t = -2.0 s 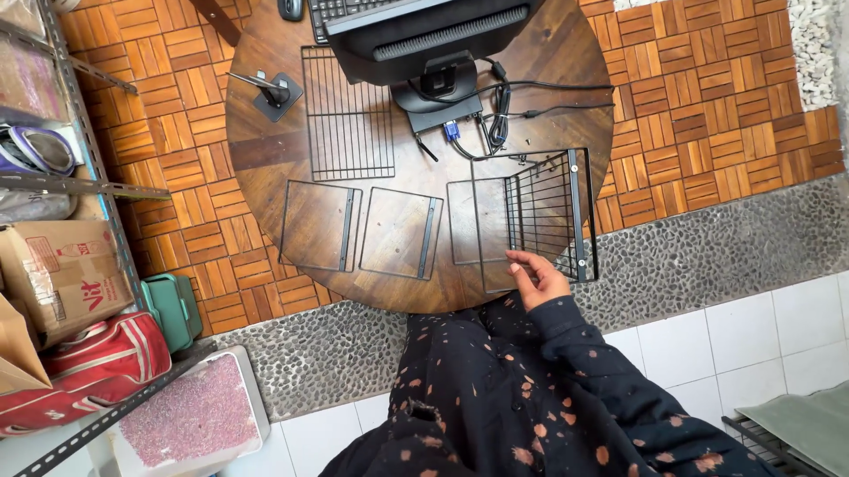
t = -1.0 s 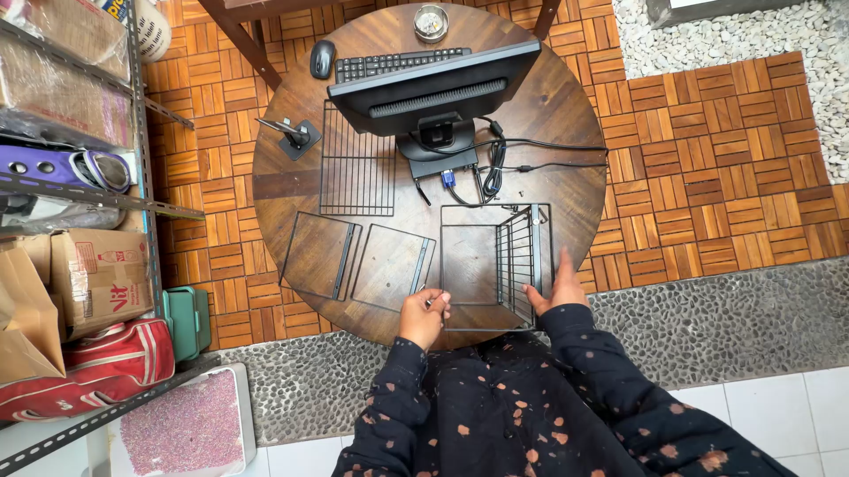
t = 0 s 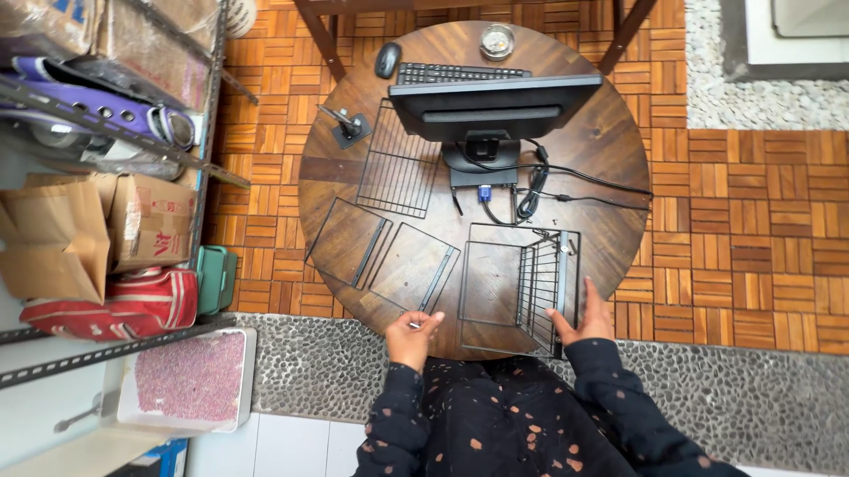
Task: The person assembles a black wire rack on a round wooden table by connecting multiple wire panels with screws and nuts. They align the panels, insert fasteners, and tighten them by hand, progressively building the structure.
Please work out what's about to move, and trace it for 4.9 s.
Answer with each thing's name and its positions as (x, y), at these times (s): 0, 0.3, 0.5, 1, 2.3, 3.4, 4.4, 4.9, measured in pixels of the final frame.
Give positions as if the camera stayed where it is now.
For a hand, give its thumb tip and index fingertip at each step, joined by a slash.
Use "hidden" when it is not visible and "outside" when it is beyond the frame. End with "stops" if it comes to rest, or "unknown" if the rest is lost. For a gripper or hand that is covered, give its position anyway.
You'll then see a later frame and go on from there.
black wire side frame with flat bar: (414, 269) (414, 269) (414, 269) (414, 269) (417, 284) (358, 266) (409, 276) (410, 275)
small silver screw: (414, 326) (396, 350) (382, 339) (358, 291) hidden hidden hidden hidden
left hand: (438, 313)/(434, 320) (397, 330)/(404, 327) (391, 333)/(385, 319) (359, 289)/(366, 286) (381, 284)/(381, 280) (314, 283)/(320, 265) (360, 287)/(364, 273) (360, 286)/(365, 271)
right hand: (549, 310)/(588, 277) (554, 286)/(575, 251) (508, 288)/(508, 263) (395, 331)/(392, 318) (419, 336)/(423, 331) (476, 291)/(477, 282) (466, 282)/(459, 272) (467, 277)/(459, 279)

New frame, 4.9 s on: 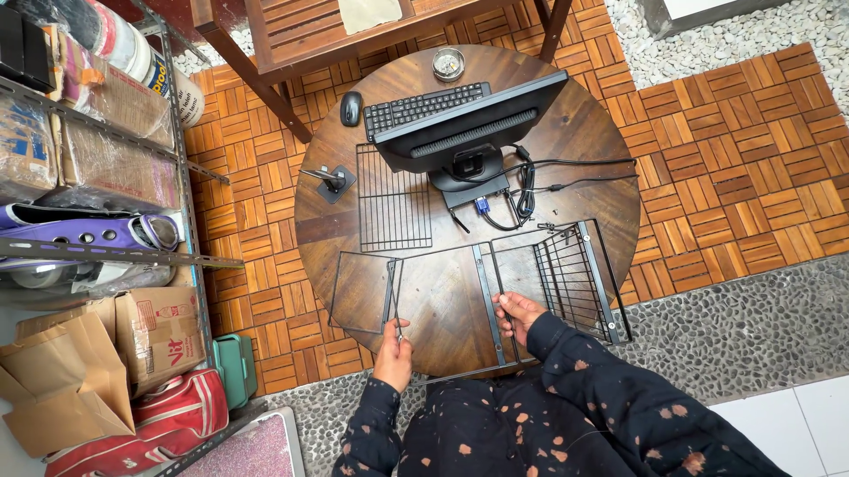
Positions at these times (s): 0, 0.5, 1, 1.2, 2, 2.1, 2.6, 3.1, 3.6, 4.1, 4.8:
black wire side frame with flat bar: (452, 314) (454, 315) (452, 312) (451, 311) (453, 311) (453, 311) (452, 311) (392, 322) (400, 319) (398, 308) (399, 293)
left hand: (405, 339)/(405, 323) (406, 338)/(406, 322) (406, 339)/(406, 322) (406, 337)/(406, 321) (408, 333)/(407, 317) (409, 332)/(408, 317) (408, 322)/(403, 312) (366, 345)/(365, 340) (370, 329)/(366, 321) (371, 315)/(368, 320) (357, 287)/(352, 292)
right hand: (503, 297)/(495, 301) (504, 294)/(500, 302) (506, 289)/(500, 302) (506, 289)/(501, 302) (506, 289)/(502, 301) (506, 289)/(502, 300) (506, 289)/(501, 301) (505, 292)/(509, 275) (432, 312)/(430, 306) (413, 260)/(412, 256) (405, 259)/(399, 249)

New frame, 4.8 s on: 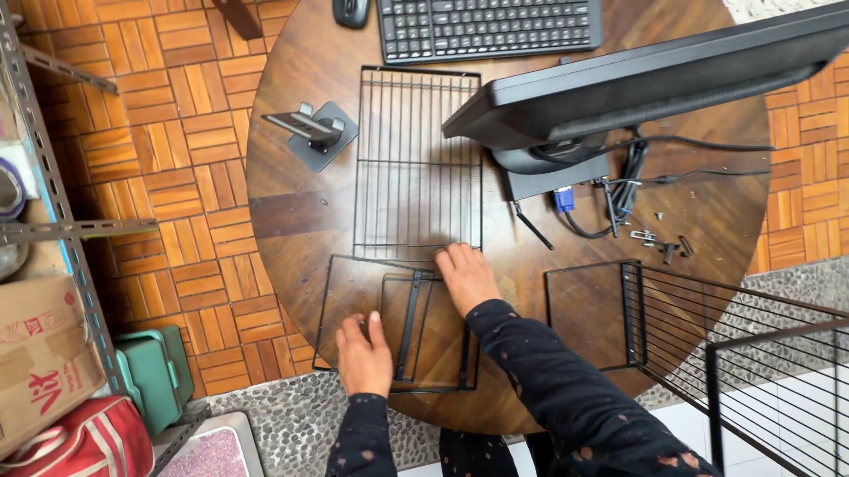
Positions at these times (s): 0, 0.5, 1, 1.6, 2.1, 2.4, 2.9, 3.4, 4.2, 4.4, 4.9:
partly assembled black wire rack: (723, 358) (723, 358) (723, 358) (723, 358) (723, 358) (723, 358) (712, 333) (724, 341) (719, 342) (718, 332) (721, 329)
black wire grid shelf panel: (419, 164) (420, 191) (434, 313) (610, 407) (621, 376) (625, 374) (593, 357) (597, 359) (606, 366) (608, 364) (599, 368)
small silver screw: hidden hidden (322, 414) (561, 408) hidden hidden hidden hidden hidden hidden hidden
left hand: (374, 317)/(362, 318) (362, 261)/(370, 259) (343, 387)/(353, 405) (582, 401)/(560, 411) (610, 361)/(582, 365) (606, 341)/(578, 346) (609, 317)/(579, 323) (615, 318)/(583, 321) (631, 322)/(597, 328) (635, 322)/(599, 327) (622, 326)/(590, 326)
right hand: (450, 272)/(441, 257) (441, 291)/(432, 277) (477, 457)/(465, 442) outside (607, 469)/(608, 429) outside/(631, 433) (636, 422)/(627, 375) (654, 423)/(641, 373) (645, 423)/(629, 375) (640, 411)/(623, 363) (647, 402)/(629, 353)

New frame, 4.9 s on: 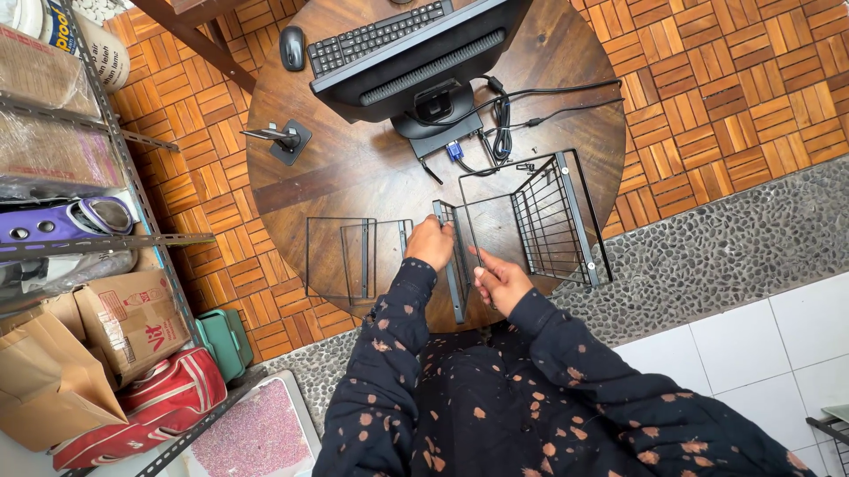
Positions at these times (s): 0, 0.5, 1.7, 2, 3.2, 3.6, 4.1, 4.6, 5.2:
black wire grid shelf panel: (452, 260) (437, 271) (462, 260) stops
left hand: (448, 223)/(438, 231) (433, 239)/(424, 246) (457, 220)/(447, 231) (458, 223)/(448, 228) (460, 234)/(462, 228) (460, 234)/(460, 227) (461, 234)/(461, 225) (460, 235)/(459, 226) (411, 274)/(418, 278)
right hand: (477, 272)/(471, 247) (485, 277)/(478, 250) (476, 290)/(468, 266) (478, 292)/(471, 268) (477, 299)/(476, 270) (478, 299)/(477, 275) (480, 296)/(479, 277) (485, 288)/(481, 275) (488, 285)/(480, 280)

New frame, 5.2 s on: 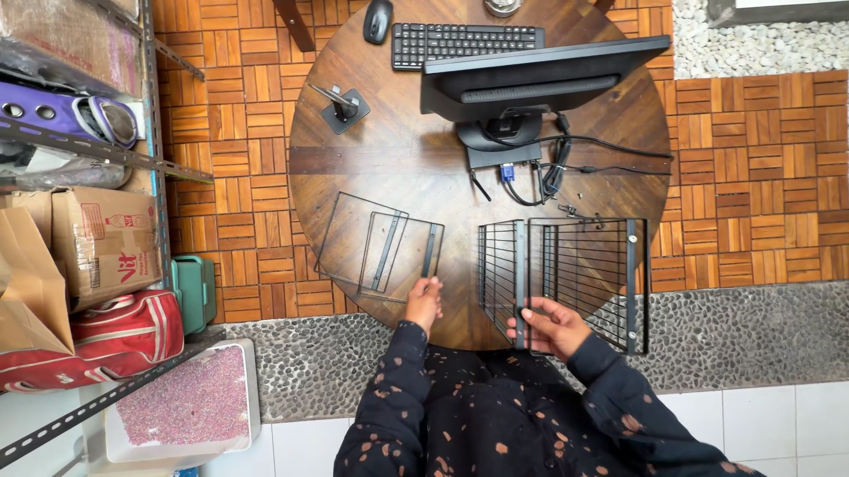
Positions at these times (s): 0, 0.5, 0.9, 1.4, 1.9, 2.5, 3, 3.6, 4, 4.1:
black wire side frame with flat bar: (401, 260) (396, 258) (392, 256) (390, 249) (428, 291) (456, 288) stops
left hand: (438, 278)/(442, 284) (420, 288)/(406, 285) (427, 285)/(408, 275) (430, 289)/(413, 277) (495, 322)/(481, 318) (523, 319)/(513, 310) (526, 317)/(514, 312) (525, 315)/(508, 314) (526, 316)/(515, 310) (527, 316)/(516, 311)
right hand: (528, 313)/(517, 306) (537, 304)/(516, 306) (537, 300)/(509, 304) (535, 300)/(508, 306) (526, 299)/(506, 304) (523, 295)/(508, 300) stops

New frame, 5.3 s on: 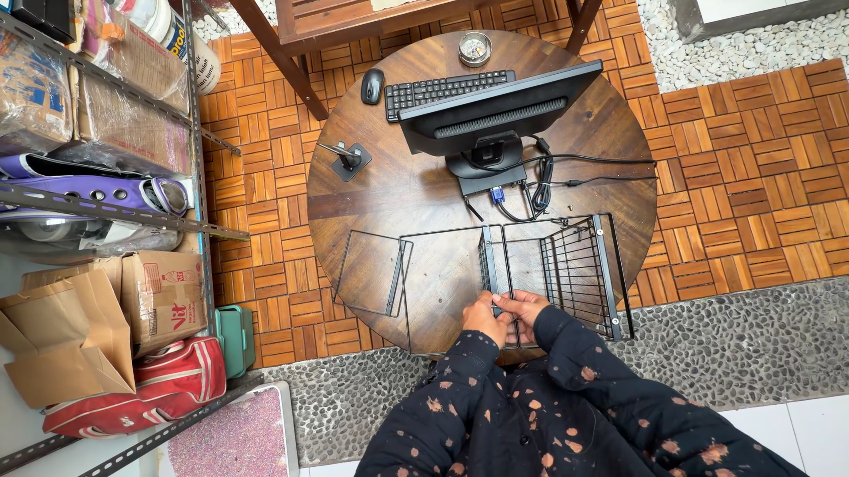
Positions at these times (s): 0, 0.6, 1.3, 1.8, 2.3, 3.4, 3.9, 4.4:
small silver screw: hidden (470, 300) (473, 274) stops
left hand: (507, 314)/(495, 304) (496, 295)/(484, 297) (494, 270)/(493, 265) stops
right hand: (496, 297)/(499, 304) (497, 301)/(496, 303) (493, 298)/(493, 303) (507, 293)/(494, 290) (509, 292)/(499, 289) (508, 292)/(499, 289) (507, 291)/(498, 287) (502, 327)/(495, 301)

